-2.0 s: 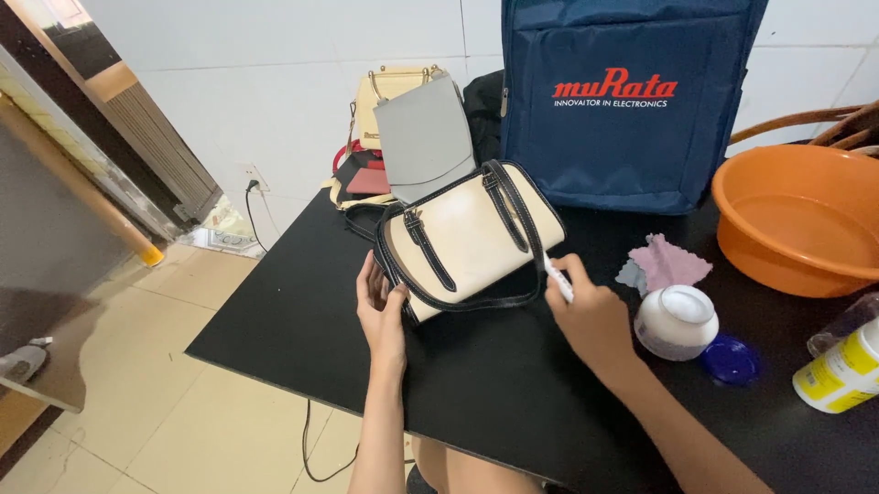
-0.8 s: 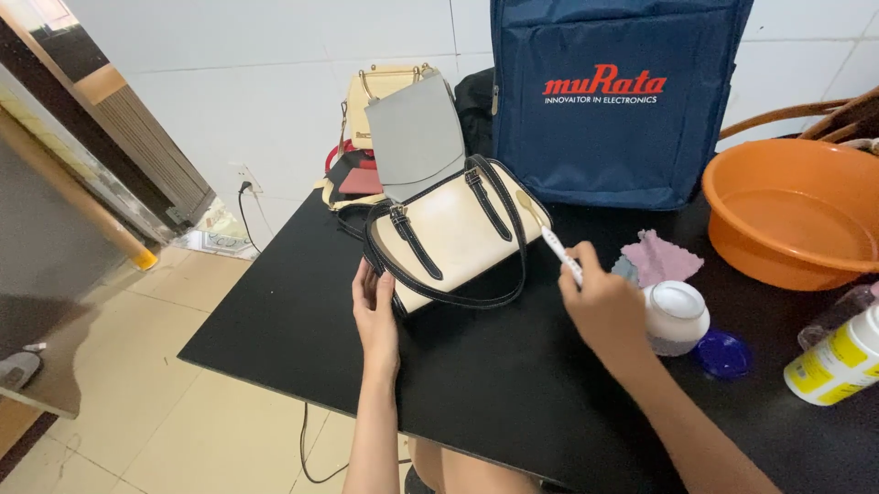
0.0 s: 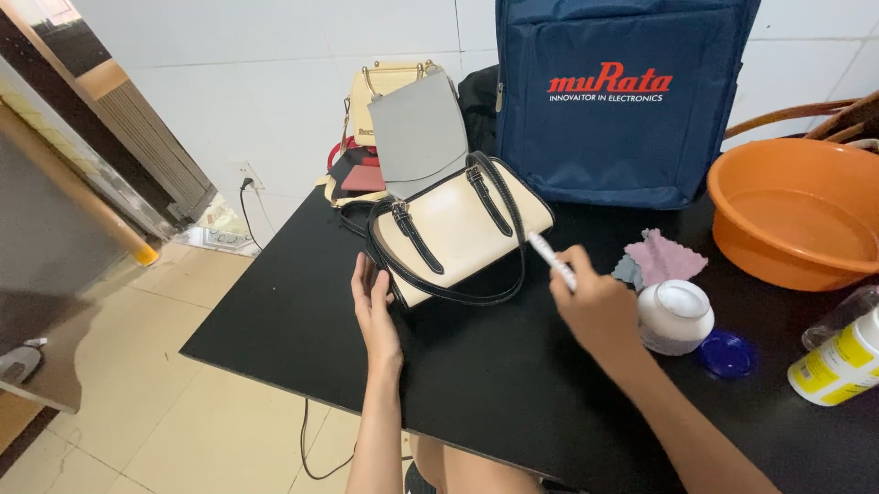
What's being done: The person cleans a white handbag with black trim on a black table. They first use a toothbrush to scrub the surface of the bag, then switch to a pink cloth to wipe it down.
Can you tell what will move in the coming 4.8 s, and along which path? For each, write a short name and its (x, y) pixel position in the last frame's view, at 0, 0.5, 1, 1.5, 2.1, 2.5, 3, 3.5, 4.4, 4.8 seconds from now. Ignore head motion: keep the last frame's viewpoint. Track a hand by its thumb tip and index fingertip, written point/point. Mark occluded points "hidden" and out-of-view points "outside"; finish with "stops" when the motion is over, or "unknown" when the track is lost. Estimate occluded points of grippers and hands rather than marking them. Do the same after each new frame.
toothbrush: (552, 258) (556, 255) (550, 256) (542, 261) (520, 273) (544, 259) (504, 300) (547, 271) (574, 256) (533, 281)
right hand: (558, 275)/(564, 266) (561, 275)/(568, 264) (559, 279)/(566, 268) (551, 282)/(561, 270) (532, 298)/(537, 285) (555, 284)/(566, 276) (511, 317)/(514, 305) (557, 285)/(580, 288) (581, 280)/(598, 288) (536, 306)/(548, 315)

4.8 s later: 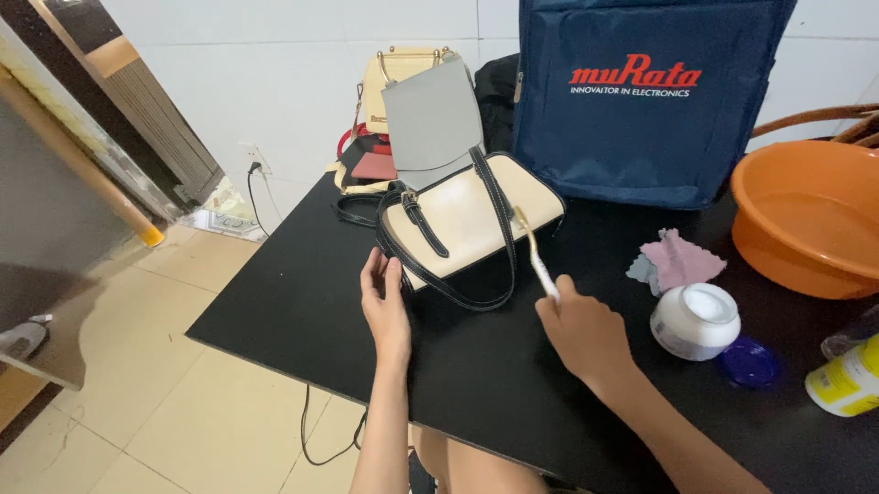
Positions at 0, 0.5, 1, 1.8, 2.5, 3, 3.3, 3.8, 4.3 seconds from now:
toothbrush: (544, 276) (485, 309) (567, 257) (574, 249) (554, 259) (565, 241) (562, 241) (569, 237) (566, 249)
left hand: (394, 259)/(375, 252) (389, 263)/(374, 249) (394, 259)/(374, 251) (392, 258)/(374, 251) (391, 258)/(375, 251) (405, 274)/(382, 247) (410, 287)/(389, 254) (404, 279)/(385, 251) (405, 286)/(385, 250)
right hand: (546, 301)/(557, 311) (501, 330)/(512, 336) (570, 272)/(589, 279) (582, 262)/(599, 269) (554, 278)/(580, 281) (577, 263)/(578, 256) (573, 261)/(576, 253) (580, 256)/(580, 251) (576, 264)/(575, 258)

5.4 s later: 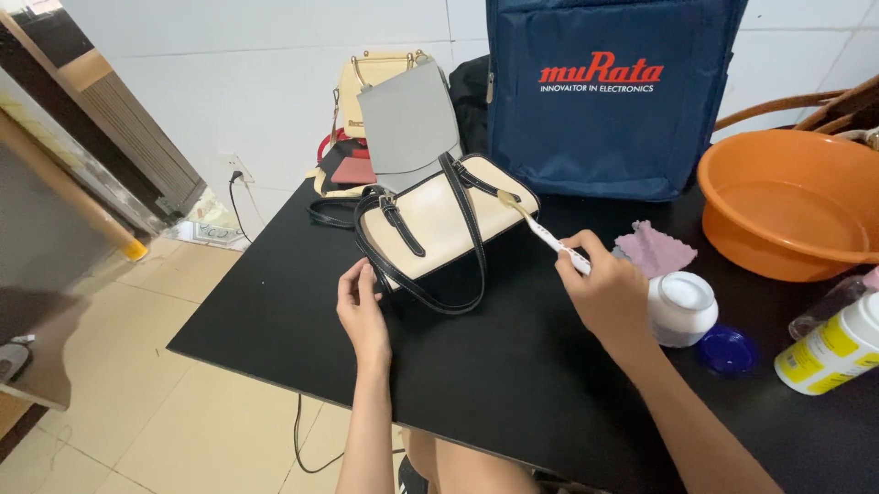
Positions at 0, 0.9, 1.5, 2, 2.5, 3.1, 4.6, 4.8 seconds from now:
white handbag with black trim: (446, 221) (450, 241) (451, 240) (451, 240) (451, 240) (447, 233) (455, 219) (453, 217)
toothbrush: (555, 243) (515, 261) (549, 284) (556, 309) stops
pink and grey cloth: (654, 250) (654, 250) (654, 250) (614, 262) (614, 230) (443, 215) (461, 206) (451, 205)
left hand: (368, 269)/(367, 262) (391, 304)/(384, 307) (392, 310)/(382, 307) (409, 313)/(394, 312) (424, 318)/(411, 322) (414, 327)/(406, 327) (395, 236)/(377, 207) (394, 234)/(378, 207)
right hand: (566, 257)/(569, 255) (525, 286)/(530, 280) (557, 306)/(564, 305) (619, 230)/(633, 229) (619, 232)/(630, 222) (462, 233)/(440, 230) (476, 234)/(471, 240) (444, 220)/(456, 220)

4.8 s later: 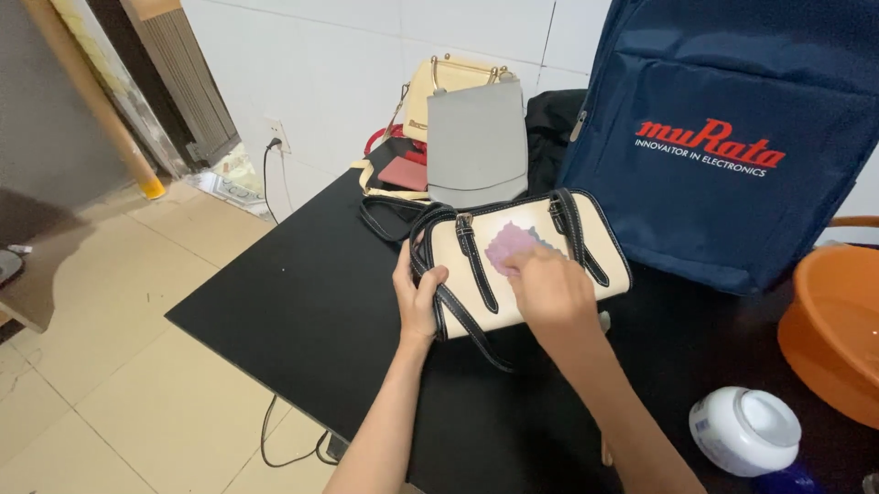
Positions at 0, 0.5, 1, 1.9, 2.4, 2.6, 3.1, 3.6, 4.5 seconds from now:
pink and grey cloth: (516, 247) (543, 225) (539, 223) (561, 234) (522, 260) (500, 267) (498, 268) (502, 263) (557, 230)
right hand: (505, 261)/(516, 264) (536, 255)/(538, 229) (531, 242)/(529, 231) (557, 240)/(556, 240) (524, 267)/(520, 268) (502, 281)/(494, 276) (495, 278)/(489, 273) (499, 274)/(490, 270) (555, 244)/(555, 234)

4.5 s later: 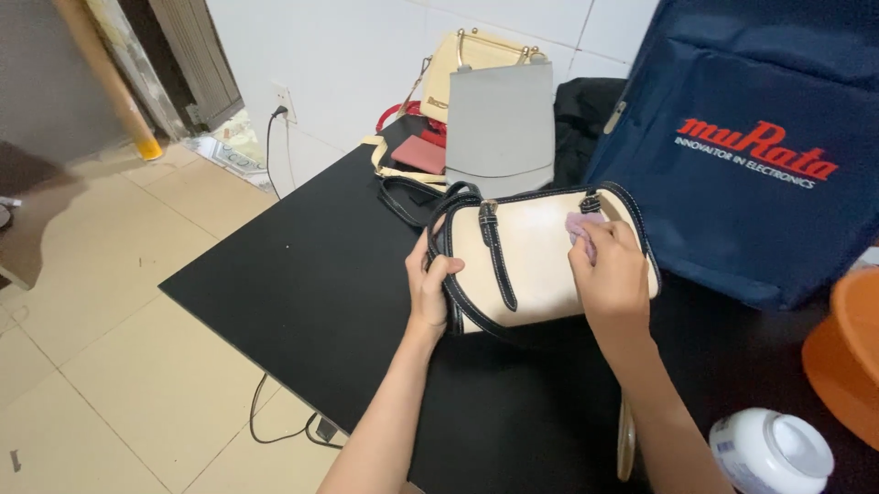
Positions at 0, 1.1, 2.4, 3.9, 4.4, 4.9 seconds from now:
white handbag with black trim: (547, 258) (547, 256) (542, 265) (539, 275) (556, 287) (568, 294)
pink and grey cloth: (585, 228) (509, 228) (521, 334) (454, 255) (479, 259) (523, 311)
left hand: (462, 263)/(453, 207) (461, 257)/(449, 212) (458, 264)/(439, 221) (445, 264)/(441, 236) (454, 262)/(465, 247) (472, 282)/(475, 250)
right hand: (579, 242)/(580, 231) (496, 246)/(491, 237) (513, 316)/(514, 305) (461, 257)/(451, 256) (484, 272)/(475, 264) (532, 327)/(512, 330)

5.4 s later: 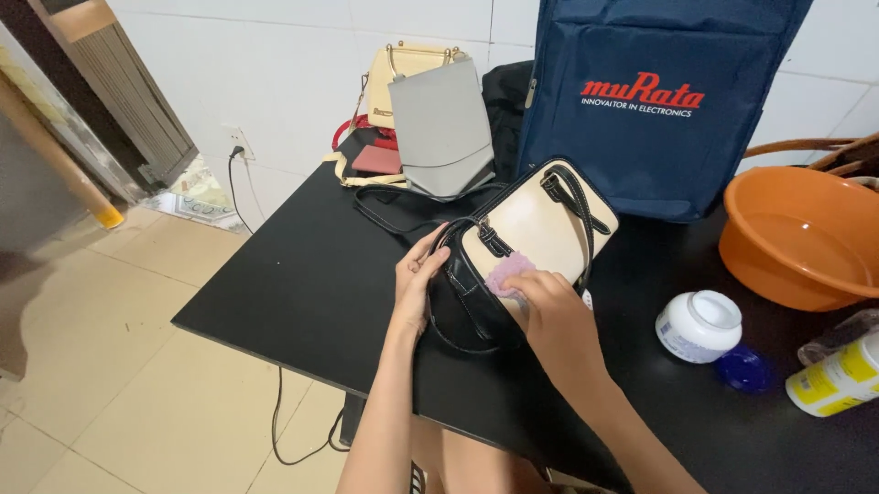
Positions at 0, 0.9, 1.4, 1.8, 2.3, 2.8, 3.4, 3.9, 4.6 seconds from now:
white handbag with black trim: (529, 244) (527, 245) (526, 244) (520, 244) (507, 230) stops
pink and grey cloth: (510, 276) (522, 291) (526, 299) (524, 307) (473, 286) (498, 274) (542, 247) (498, 195) (524, 319)
left hand: (447, 247)/(444, 223) (444, 249)/(443, 227) (441, 248)/(443, 233) (435, 244)/(439, 239) (440, 240)/(412, 216) stops
right hand: (529, 293)/(502, 287) (540, 314)/(519, 301) (537, 322)/(521, 311) (524, 328)/(516, 311) (473, 308)/(466, 294) (519, 292)/(502, 285) (559, 256)/(551, 241) (511, 212)/(500, 212) (529, 332)/(515, 327)

